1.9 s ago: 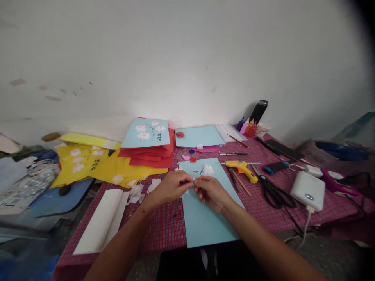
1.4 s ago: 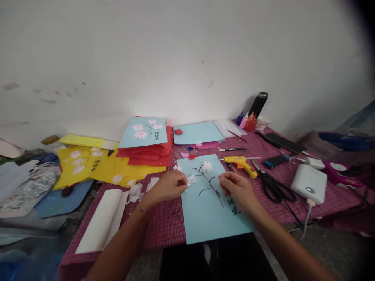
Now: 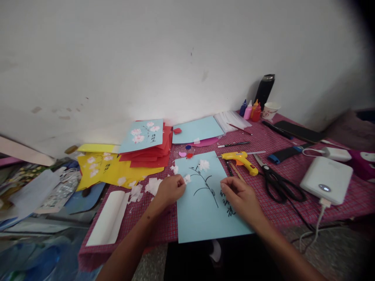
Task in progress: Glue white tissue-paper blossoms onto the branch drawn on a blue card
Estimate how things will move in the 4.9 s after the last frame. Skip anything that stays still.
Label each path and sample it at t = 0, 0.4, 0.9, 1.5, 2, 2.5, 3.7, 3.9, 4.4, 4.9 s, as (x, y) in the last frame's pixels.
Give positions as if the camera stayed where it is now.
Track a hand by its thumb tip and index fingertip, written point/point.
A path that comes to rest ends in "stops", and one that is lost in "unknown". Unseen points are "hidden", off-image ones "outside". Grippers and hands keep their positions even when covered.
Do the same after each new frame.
small white tissue petal: (179, 196) (177, 199) (177, 197) (178, 197) (185, 200) (191, 203) hidden hidden hidden hidden
left hand: (183, 185)/(183, 187) (182, 185)/(183, 185) (172, 195)/(174, 196) (176, 197)/(175, 200) (184, 200)/(185, 202) (189, 206)/(191, 205) (185, 190)/(187, 193) (185, 189)/(187, 192) (185, 188)/(186, 191) (187, 188)/(187, 186)
right hand: (223, 185)/(221, 187) (223, 185)/(222, 187) (223, 185)/(222, 187) (223, 185)/(222, 186) (206, 199)/(203, 196) (195, 204)/(192, 205) (221, 189)/(216, 188) stops

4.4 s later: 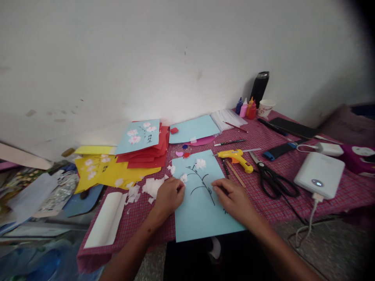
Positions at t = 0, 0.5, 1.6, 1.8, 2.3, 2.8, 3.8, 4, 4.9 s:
small white tissue petal: hidden hidden (167, 200) (167, 200) (168, 201) (177, 208) (186, 205) (186, 208) (186, 189)
left hand: (182, 187)/(183, 190) (184, 188)/(184, 185) (156, 196)/(158, 196) (162, 203)/(166, 199) (166, 201)/(165, 207) (175, 206)/(176, 210) (185, 206)/(188, 204) (185, 208)/(189, 207) (182, 212)/(186, 212)
right hand: (216, 187)/(212, 188) (216, 187)/(211, 188) (215, 188)/(212, 187) (215, 188)/(212, 187) (211, 192)/(208, 189) (182, 215)/(178, 196) (190, 209)/(189, 197) (192, 211)/(188, 204) (192, 188)/(194, 192)

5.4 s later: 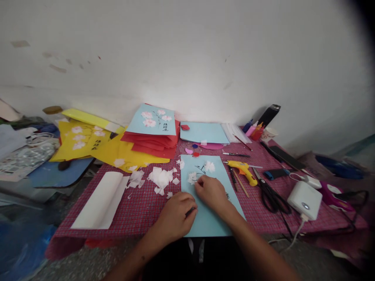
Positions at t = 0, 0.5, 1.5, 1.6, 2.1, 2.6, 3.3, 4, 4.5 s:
small white tissue petal: (176, 181) (176, 181) (186, 178) (191, 181) (201, 197) (205, 195) (207, 206) (206, 186) (198, 179)
left hand: (196, 210)/(198, 212) (197, 211)/(199, 212) (187, 179)/(186, 182) (192, 182)/(191, 184) (204, 194)/(203, 193) (203, 200)/(204, 195) (207, 206)/(204, 202) (194, 195)/(196, 193) (194, 199)/(195, 201)
right hand: (199, 183)/(199, 187) (198, 185)/(198, 186) (221, 194)/(217, 194) (219, 195)/(215, 195) (205, 197)/(206, 199) (209, 195)/(208, 198) (213, 208)/(205, 204) (209, 188)/(207, 190) (203, 181)/(201, 184)

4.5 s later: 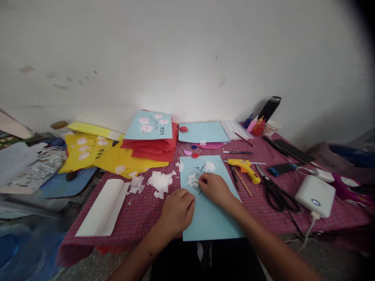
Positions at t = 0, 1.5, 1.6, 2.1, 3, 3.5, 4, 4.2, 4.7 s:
small white tissue petal: (170, 198) (170, 198) (170, 198) (171, 198) (205, 205) (205, 209) (207, 213) (208, 213) (213, 191)
left hand: (193, 201)/(195, 204) (164, 192)/(167, 192) (167, 196)/(170, 195) (169, 198)/(169, 202) (205, 208)/(204, 201) (206, 212)/(208, 210) (208, 215)/(209, 215) (208, 214)/(209, 214) (203, 209)/(209, 206)
right hand: (202, 182)/(201, 185) (220, 193)/(216, 195) (220, 193)/(217, 194) (220, 193)/(216, 195) (212, 208)/(212, 212) (213, 214)/(207, 213) (212, 213)/(211, 217) (212, 212)/(211, 216) (218, 191)/(217, 195)

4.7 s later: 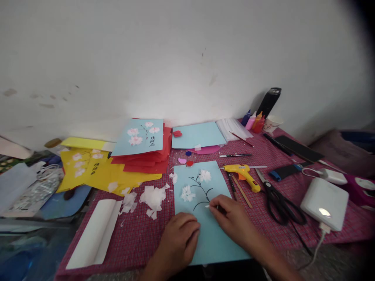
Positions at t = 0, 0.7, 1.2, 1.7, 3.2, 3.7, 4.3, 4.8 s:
yellow hot glue gun: (243, 173) (243, 173) (239, 170) (253, 166) (205, 178) (205, 179) (206, 181) (205, 183)
small white tissue petal: (207, 206) (198, 220) stops
right hand: (212, 208)/(211, 212) (202, 223)/(201, 227) (249, 179)/(249, 175) (254, 176)/(254, 171) (215, 183)/(216, 177) (217, 184)/(217, 179) (219, 186)/(218, 180) (217, 188)/(217, 181)

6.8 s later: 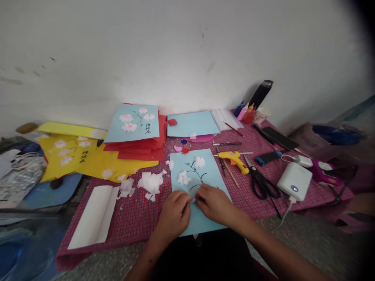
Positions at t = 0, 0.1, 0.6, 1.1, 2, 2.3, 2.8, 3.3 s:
small white tissue petal: (193, 200) (194, 196) (190, 171) (188, 173) hidden hidden hidden hidden
small white tissue petal: hidden hidden (165, 172) (165, 172) (165, 172) (163, 173) (176, 186) (179, 189)
left hand: (187, 204)/(194, 200) (188, 204)/(194, 201) (188, 204)/(195, 201) (189, 203)/(195, 201) (188, 206)/(195, 202) (188, 207)/(194, 204) (175, 195)/(172, 188) (175, 195)/(174, 188)
right hand: (200, 200)/(199, 201) (200, 193)/(200, 195) (192, 170)/(193, 173) (190, 173)/(192, 175) (174, 170)/(173, 168) (165, 170)/(167, 172) (172, 186)/(177, 190) (182, 193)/(178, 186)

